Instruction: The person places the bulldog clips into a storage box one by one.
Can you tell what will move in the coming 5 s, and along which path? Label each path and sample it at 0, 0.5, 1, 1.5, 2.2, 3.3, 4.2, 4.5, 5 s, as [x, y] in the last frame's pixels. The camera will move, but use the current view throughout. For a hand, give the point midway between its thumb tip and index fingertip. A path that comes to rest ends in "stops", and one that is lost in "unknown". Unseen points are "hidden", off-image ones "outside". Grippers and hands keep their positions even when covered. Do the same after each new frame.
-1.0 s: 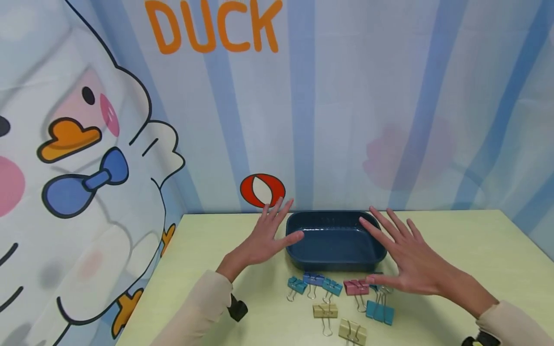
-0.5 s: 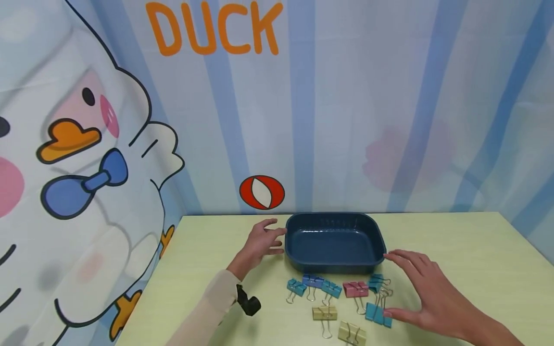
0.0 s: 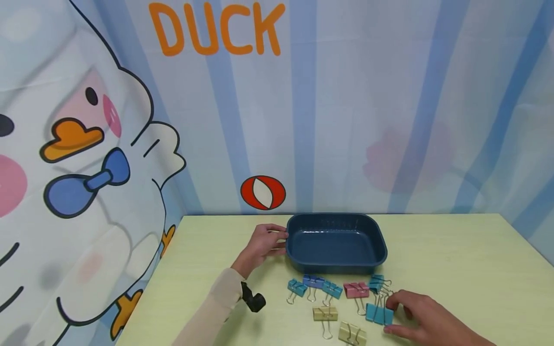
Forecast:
large teal bulldog clip: [379, 314] [381, 314] [380, 311] [365, 239] [347, 251] stops
small teal bulldog clip: [377, 284] [377, 284] [377, 284] [377, 284] [377, 284] [377, 284] [378, 282] [376, 270] [353, 228]
right hand: [376, 307] [374, 308] [374, 305] [362, 237] [351, 219] [370, 279] [370, 276] [367, 266] [348, 228]

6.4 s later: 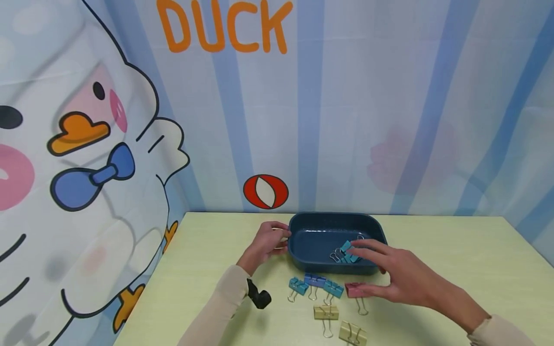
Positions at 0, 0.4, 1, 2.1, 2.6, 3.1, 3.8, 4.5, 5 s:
pink bulldog clip: [356, 290] [356, 290] [357, 291] [364, 279] [347, 236] [334, 219] [319, 256] stops
right hand: [346, 263] [357, 283] [352, 284] [358, 273] [345, 235] [332, 217] [331, 246] [331, 281] [328, 281]

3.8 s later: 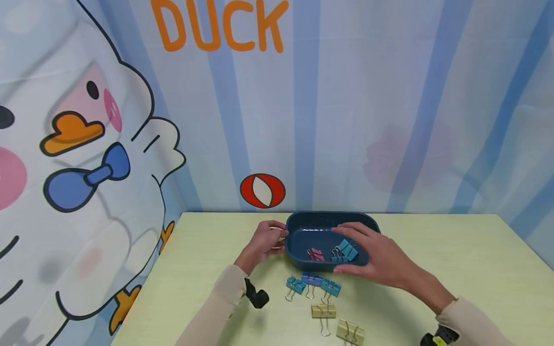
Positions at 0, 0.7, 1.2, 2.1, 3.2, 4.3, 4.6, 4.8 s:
small teal bulldog clip: [331, 287] [331, 287] [330, 286] [336, 264] [330, 237] stops
right hand: [329, 245] [329, 280] [325, 280] [333, 261] [327, 221] [340, 313] [342, 322] [343, 322]

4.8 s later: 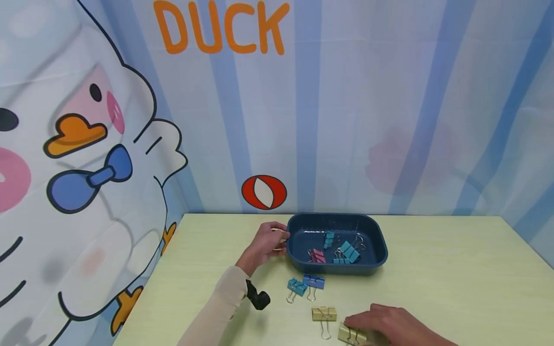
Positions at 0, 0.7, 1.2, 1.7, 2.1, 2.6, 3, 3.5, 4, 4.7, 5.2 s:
yellow bulldog clip: [352, 335] [352, 310] [341, 244] [339, 215] [330, 252] stops
yellow bulldog clip: [324, 314] [324, 314] [324, 314] [324, 314] [324, 314] [324, 314] [324, 314] [324, 315] [327, 317] [325, 251] [322, 217]
right hand: [344, 325] [342, 302] [335, 241] [336, 214] [331, 213] [321, 257] [322, 288] [321, 304] [324, 304] [325, 247] [322, 217]

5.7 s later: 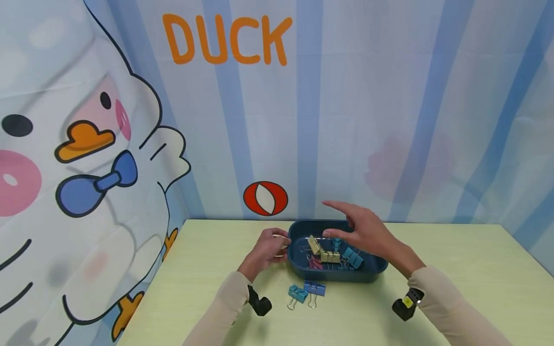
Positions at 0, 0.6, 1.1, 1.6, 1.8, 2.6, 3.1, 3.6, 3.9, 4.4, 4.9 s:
blue bulldog clip: [315, 288] [315, 288] [315, 288] [314, 288] [316, 290] [322, 286] [319, 261] [321, 227] [317, 234] [307, 249] [307, 249]
right hand: [319, 216] [312, 264] [312, 281] [311, 282] [313, 283] [319, 280] [318, 258] [319, 227] [315, 218] [303, 254] [296, 286]

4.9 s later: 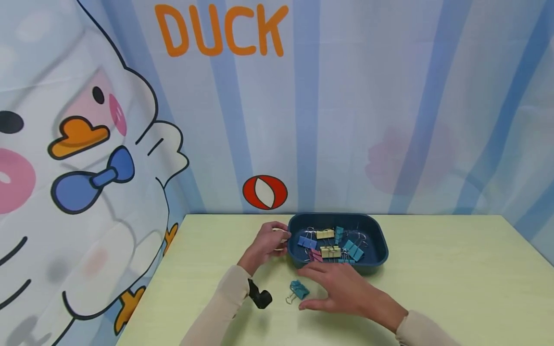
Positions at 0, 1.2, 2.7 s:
small teal bulldog clip: [299, 289] [301, 291] [343, 221]
right hand: [295, 280] [302, 281] [341, 219]

